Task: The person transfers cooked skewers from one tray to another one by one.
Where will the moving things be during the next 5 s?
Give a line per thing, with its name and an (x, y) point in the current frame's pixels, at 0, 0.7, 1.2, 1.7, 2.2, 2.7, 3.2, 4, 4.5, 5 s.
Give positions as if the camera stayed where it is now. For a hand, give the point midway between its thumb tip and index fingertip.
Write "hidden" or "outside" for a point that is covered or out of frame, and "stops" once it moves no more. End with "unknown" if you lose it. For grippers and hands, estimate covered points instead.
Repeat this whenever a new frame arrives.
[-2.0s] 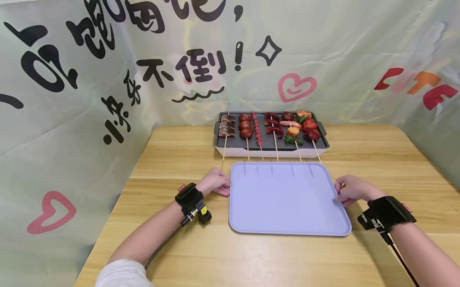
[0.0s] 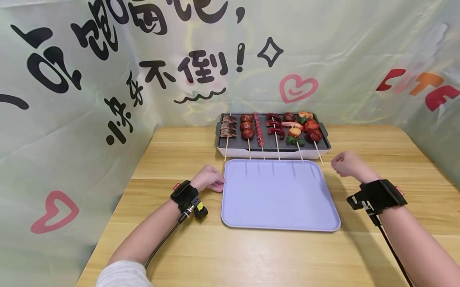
mushroom, red meat and pepper skewer: (312, 126) (312, 126) (311, 126) (311, 126) (315, 128) (321, 134) (321, 145) (324, 171) (320, 181) (318, 183)
right hand: (337, 166) (326, 154) (321, 155) (322, 154) (328, 154) (336, 167) (338, 185) (342, 221) (338, 228) (335, 228)

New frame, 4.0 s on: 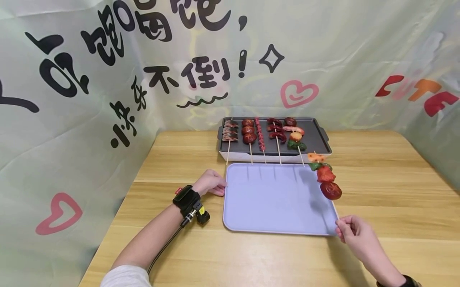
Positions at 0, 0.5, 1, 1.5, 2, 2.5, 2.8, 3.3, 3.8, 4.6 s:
mushroom, red meat and pepper skewer: (326, 175) (321, 185) (319, 187) stops
right hand: (344, 225) (339, 232) (337, 232) (333, 235) (334, 235) (336, 225) (337, 189) (330, 156) (316, 145) (304, 157)

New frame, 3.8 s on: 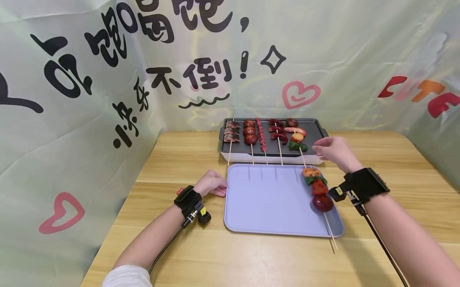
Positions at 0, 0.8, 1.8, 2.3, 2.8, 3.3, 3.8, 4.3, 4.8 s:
shrimp, scallop and vegetable skewer: (298, 137) (298, 137) (297, 138) (301, 136) (309, 138) (314, 145) (311, 158) (308, 178) (304, 191)
right hand: (318, 147) (306, 158) (305, 158) (309, 155) (317, 158) (323, 170) (322, 188) (319, 212) (316, 228)

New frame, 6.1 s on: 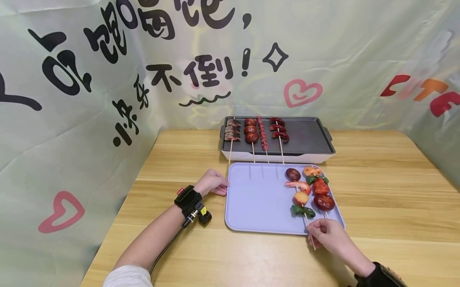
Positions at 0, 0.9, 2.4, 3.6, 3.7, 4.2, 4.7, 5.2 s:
dark red octopus tentacle skewer: (280, 135) (280, 135) (280, 135) (280, 135) (280, 135) (280, 135) (285, 129) (293, 135)
right hand: (313, 233) (314, 227) (297, 151) (284, 159) (284, 159) (286, 158) (291, 154) (298, 165)

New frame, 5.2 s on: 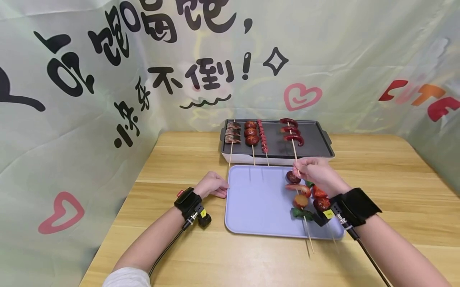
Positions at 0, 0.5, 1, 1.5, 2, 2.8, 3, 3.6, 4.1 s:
dark red octopus tentacle skewer: (293, 138) (294, 151) (294, 174) (288, 189) (283, 193) stops
right hand: (298, 168) (300, 188) (299, 219) (292, 237) (288, 237) stops

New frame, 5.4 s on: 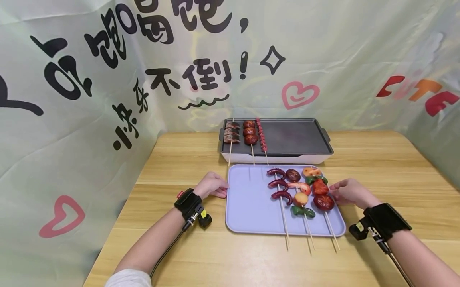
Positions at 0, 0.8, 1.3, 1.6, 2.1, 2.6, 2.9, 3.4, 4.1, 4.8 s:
thin pink-red meat skewer: (262, 139) (262, 139) (262, 139) (262, 139) (262, 139) (262, 139) (262, 137) (263, 138) (268, 143) (268, 157)
left hand: (233, 188) (233, 188) (225, 164) (238, 151) (266, 152) (271, 153) (272, 155) (271, 158) (277, 165) (278, 191)

